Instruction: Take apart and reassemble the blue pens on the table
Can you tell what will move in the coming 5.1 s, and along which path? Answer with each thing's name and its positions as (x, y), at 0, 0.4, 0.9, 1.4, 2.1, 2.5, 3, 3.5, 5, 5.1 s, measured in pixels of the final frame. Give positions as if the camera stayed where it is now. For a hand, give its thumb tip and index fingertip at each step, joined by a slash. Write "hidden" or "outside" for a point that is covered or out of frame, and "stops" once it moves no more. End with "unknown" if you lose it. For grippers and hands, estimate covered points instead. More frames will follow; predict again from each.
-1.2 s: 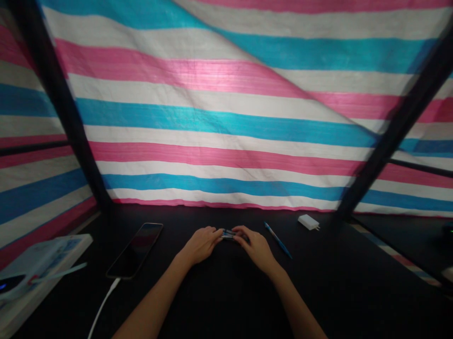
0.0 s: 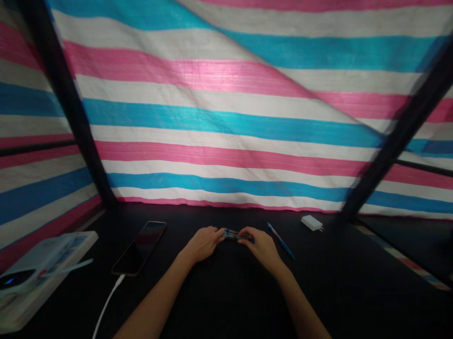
blue pen with clear barrel: (232, 236) (233, 238) (233, 238) (232, 237) (233, 239) (253, 240) (258, 242) (257, 241) (240, 244) (240, 244)
left hand: (223, 239)/(224, 236) (223, 239)/(225, 236) (223, 240)/(224, 237) (223, 240)/(225, 238) (227, 243)/(228, 232) (219, 234)/(221, 235) (219, 235)/(219, 236) (221, 235)/(221, 234) (218, 231)/(222, 224) (218, 231)/(222, 224)
right hand: (240, 239)/(239, 238) (240, 238)/(236, 240) (237, 242)/(235, 235) (236, 242)/(236, 240) (234, 242)/(230, 241) (236, 238)/(242, 242) (241, 238)/(246, 246) (238, 238)/(244, 246) (265, 229)/(267, 226) (275, 236)/(279, 235)

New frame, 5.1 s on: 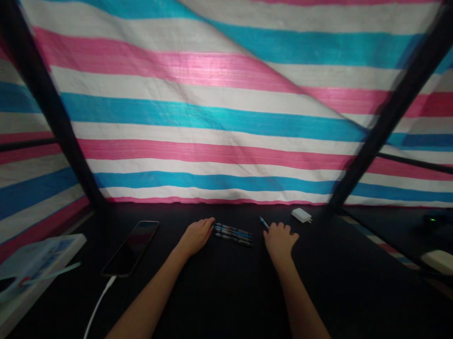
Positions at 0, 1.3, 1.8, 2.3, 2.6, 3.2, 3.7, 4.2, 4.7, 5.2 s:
solid blue pen: (271, 233) (231, 231) stops
left hand: (212, 228)/(216, 221) (218, 234)/(218, 235) (219, 235)/(218, 236) (219, 236)/(218, 237) (219, 237)/(218, 237) (218, 237)/(218, 237) (215, 232)/(214, 233) (216, 232)/(215, 232) (218, 236)/(217, 235) (218, 235)/(216, 235)
right hand: (268, 229)/(271, 229) (231, 234)/(229, 229) (233, 231)/(229, 236) (232, 238)/(230, 231) (231, 237)/(227, 232) (230, 236)/(224, 234) (240, 230)/(233, 229) (241, 230)/(234, 229) (230, 237)/(227, 229) (234, 235)/(229, 230)

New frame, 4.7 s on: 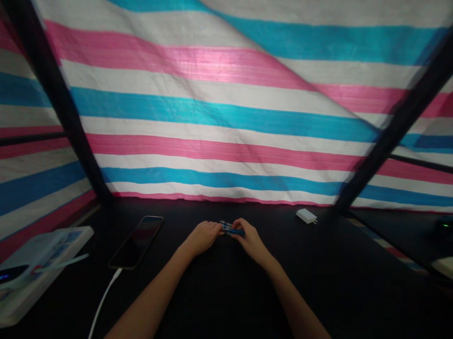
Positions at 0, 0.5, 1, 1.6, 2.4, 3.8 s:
solid blue pen: (231, 230) (232, 229) (233, 229) (232, 230) (232, 231) (256, 235)
left hand: (222, 233)/(221, 233) (222, 232)/(220, 233) (222, 232)/(220, 232) (222, 232)/(220, 233) (223, 234)/(222, 232) (220, 227)/(219, 215)
right hand: (234, 234)/(231, 227) (237, 233)/(233, 228) (238, 233)/(236, 229) (238, 231)/(235, 229) (233, 233)/(231, 231) (234, 234)/(239, 241)

